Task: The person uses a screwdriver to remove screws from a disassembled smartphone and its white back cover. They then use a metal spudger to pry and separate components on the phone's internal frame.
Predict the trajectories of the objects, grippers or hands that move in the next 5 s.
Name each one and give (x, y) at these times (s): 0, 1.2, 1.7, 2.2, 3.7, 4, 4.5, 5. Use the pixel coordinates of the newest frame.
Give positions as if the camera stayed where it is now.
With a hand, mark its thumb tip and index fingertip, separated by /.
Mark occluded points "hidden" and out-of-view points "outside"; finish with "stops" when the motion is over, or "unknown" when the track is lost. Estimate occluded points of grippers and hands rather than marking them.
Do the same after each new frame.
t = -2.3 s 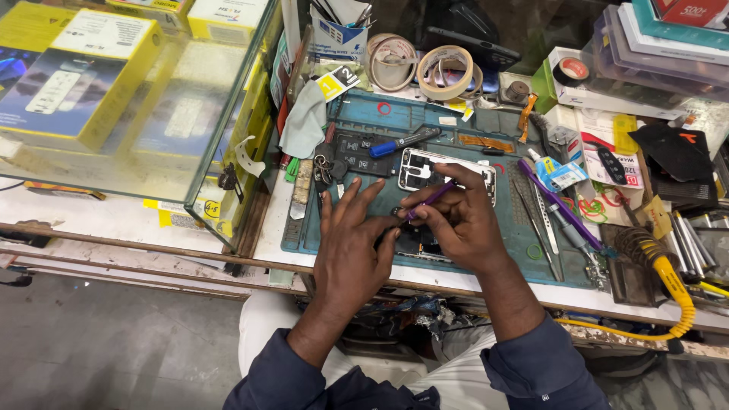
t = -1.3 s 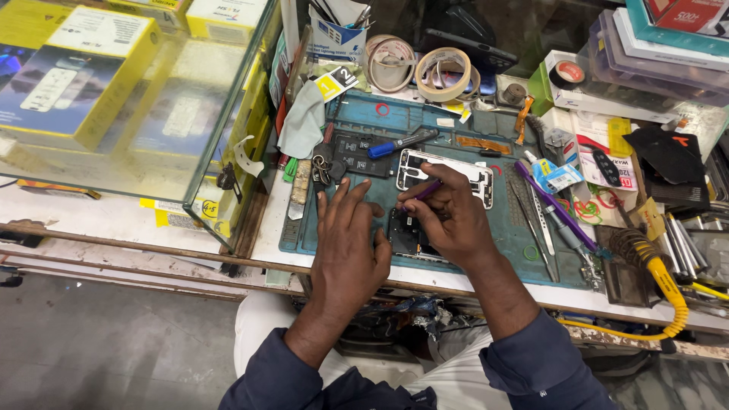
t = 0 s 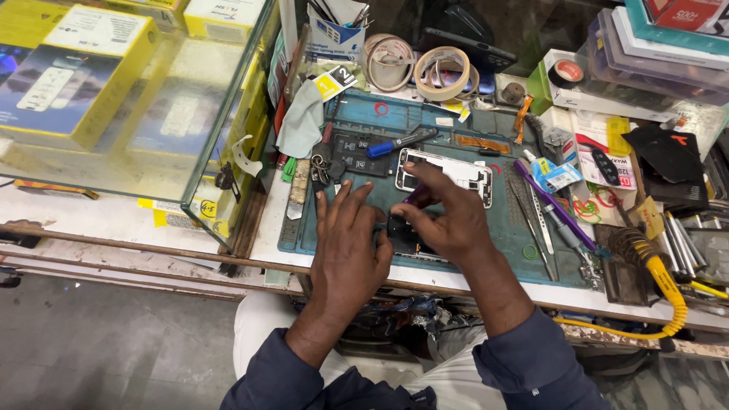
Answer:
purple screwdriver: (415, 198) (417, 196) (421, 194) (419, 196) (415, 201) (415, 199) (493, 166) (519, 171)
left hand: (381, 236)/(377, 219) (378, 239)/(382, 219) (375, 241)/(389, 219) (376, 240)/(386, 214) (380, 241)/(386, 218) (381, 242)/(385, 217) (382, 244)/(394, 219) (383, 243)/(393, 217)
right hand: (398, 211)/(411, 166) (408, 208)/(416, 163) (409, 207)/(423, 162) (411, 208)/(420, 166) (403, 217)/(416, 172) (405, 213)/(418, 170) (480, 167)/(528, 130) (504, 171)/(560, 130)

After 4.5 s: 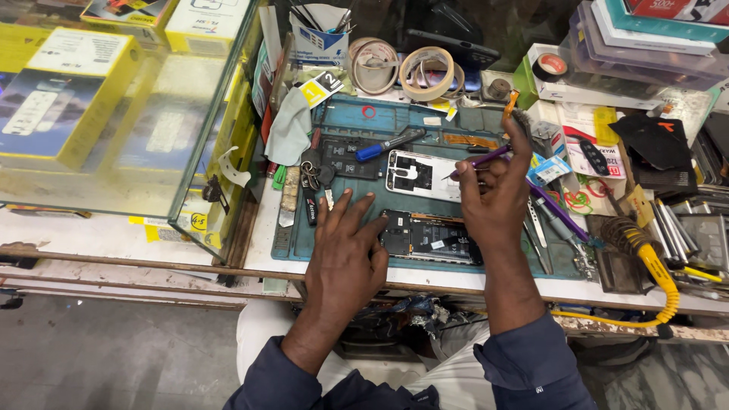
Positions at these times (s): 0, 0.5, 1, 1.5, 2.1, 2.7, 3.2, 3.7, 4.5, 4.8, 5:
purple screwdriver: (478, 162) (504, 165) (494, 167) (493, 166) (441, 186) (423, 199) (422, 199) (416, 203) (414, 206) (426, 199) (425, 197)
right hand: (466, 164)/(510, 124) (490, 166)/(541, 122) (481, 170)/(521, 123) (482, 168)/(523, 122) (425, 196)/(458, 144) (411, 212)/(431, 160) (409, 214)/(428, 163) (410, 218)/(428, 167) (406, 221)/(421, 170) (411, 212)/(433, 161) (408, 214)/(427, 162)

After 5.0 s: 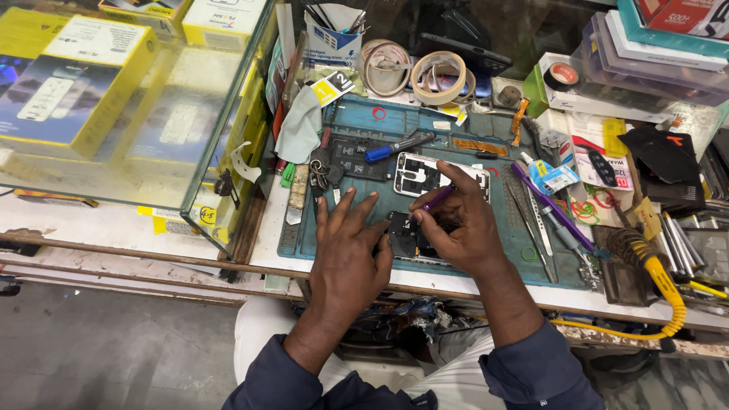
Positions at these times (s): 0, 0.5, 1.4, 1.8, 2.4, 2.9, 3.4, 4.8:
purple screwdriver: (435, 200) (425, 204) (425, 205) (425, 207) (424, 207) (481, 180) (511, 172) (533, 171)
opened black smartphone: (429, 243) (429, 243) (429, 243) (429, 243) (429, 243) (429, 243) (451, 242) (481, 235)
left hand: (385, 240)/(386, 224) (384, 241)/(385, 226) (383, 242)/(386, 227) (378, 242)/(383, 226) (382, 242)/(385, 226) (382, 242)/(385, 226) (384, 243)/(392, 224) (424, 267)/(422, 207)
right hand: (418, 217)/(439, 165) (413, 219)/(429, 170) (414, 220)/(424, 173) (415, 219)/(423, 172) (409, 221)/(422, 172) (459, 183)/(512, 139) (494, 178)/(536, 131) (517, 172)/(571, 132)

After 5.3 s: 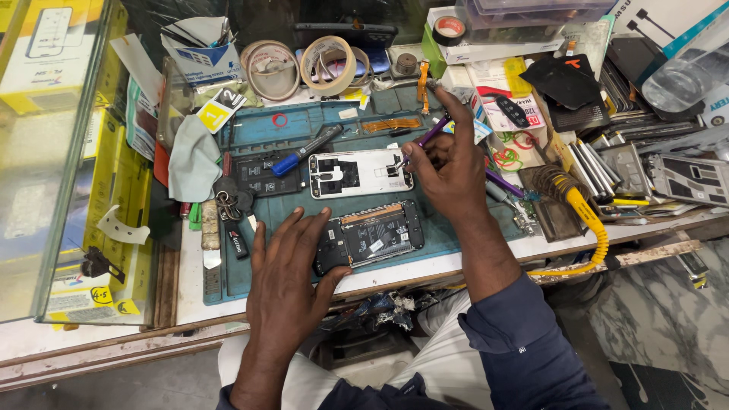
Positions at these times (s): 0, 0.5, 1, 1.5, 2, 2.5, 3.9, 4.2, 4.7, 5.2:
purple screwdriver: (426, 138) (425, 138) (423, 140) (420, 141) (420, 142) (412, 143) (433, 159) (456, 192) (454, 198) (452, 199)
left hand: (351, 271)/(322, 210) (350, 271)/(320, 209) (345, 268)/(317, 207) (345, 264)/(316, 208) (345, 265)/(320, 213) (343, 265)/(323, 217) (351, 272)/(306, 214) (351, 270)/(311, 216) stops
right hand: (409, 145)/(444, 90) (407, 146)/(442, 91) (405, 150)/(438, 94) (401, 152)/(433, 96) (400, 153)/(431, 95) (396, 155)/(420, 100) (414, 167)/(448, 117) (436, 199)/(475, 150) (434, 205)/(470, 155) (433, 207)/(465, 158)

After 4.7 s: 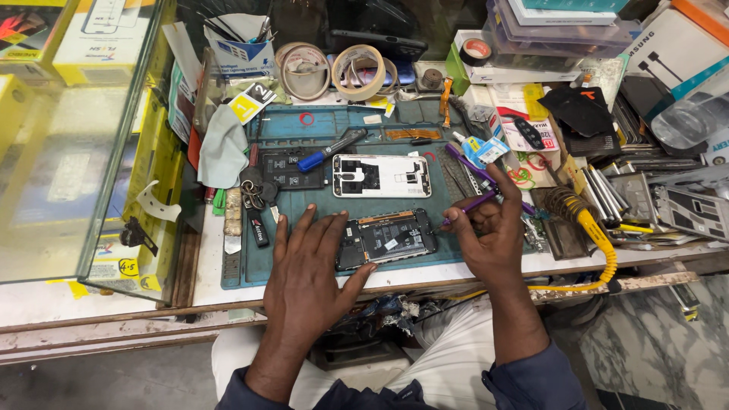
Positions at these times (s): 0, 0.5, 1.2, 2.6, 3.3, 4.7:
purple screwdriver: (472, 206) (470, 207) (467, 210) (464, 209) (459, 207) (456, 204)
right hand: (452, 211)/(491, 167) (451, 213)/(486, 169) (451, 214)/(485, 172) (438, 216)/(476, 176) (442, 216)/(463, 172) (442, 210)/(465, 170)

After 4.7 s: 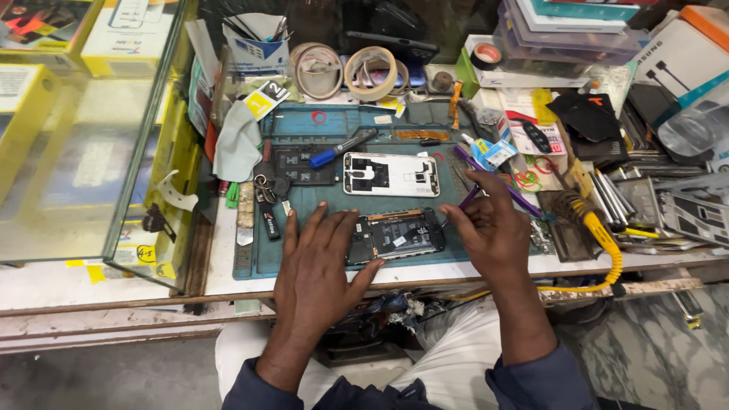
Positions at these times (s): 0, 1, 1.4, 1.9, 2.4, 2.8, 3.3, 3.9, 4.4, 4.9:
purple screwdriver: (465, 203) (469, 204) (464, 204) (465, 204) (467, 205) (473, 208) (468, 198) (457, 224) stops
small metal bracket: (421, 177) (421, 177) (421, 177) (421, 177) (421, 177) (421, 177) (421, 177) (421, 177) (420, 175) (435, 207)
right hand: (451, 209)/(474, 170) (452, 215)/(478, 171) (452, 211)/(472, 167) (449, 211)/(479, 171) (450, 214)/(482, 173) (450, 213)/(492, 170) (459, 208)/(466, 163) (421, 236)/(421, 195) (417, 181)/(420, 171) (445, 212)/(447, 202)

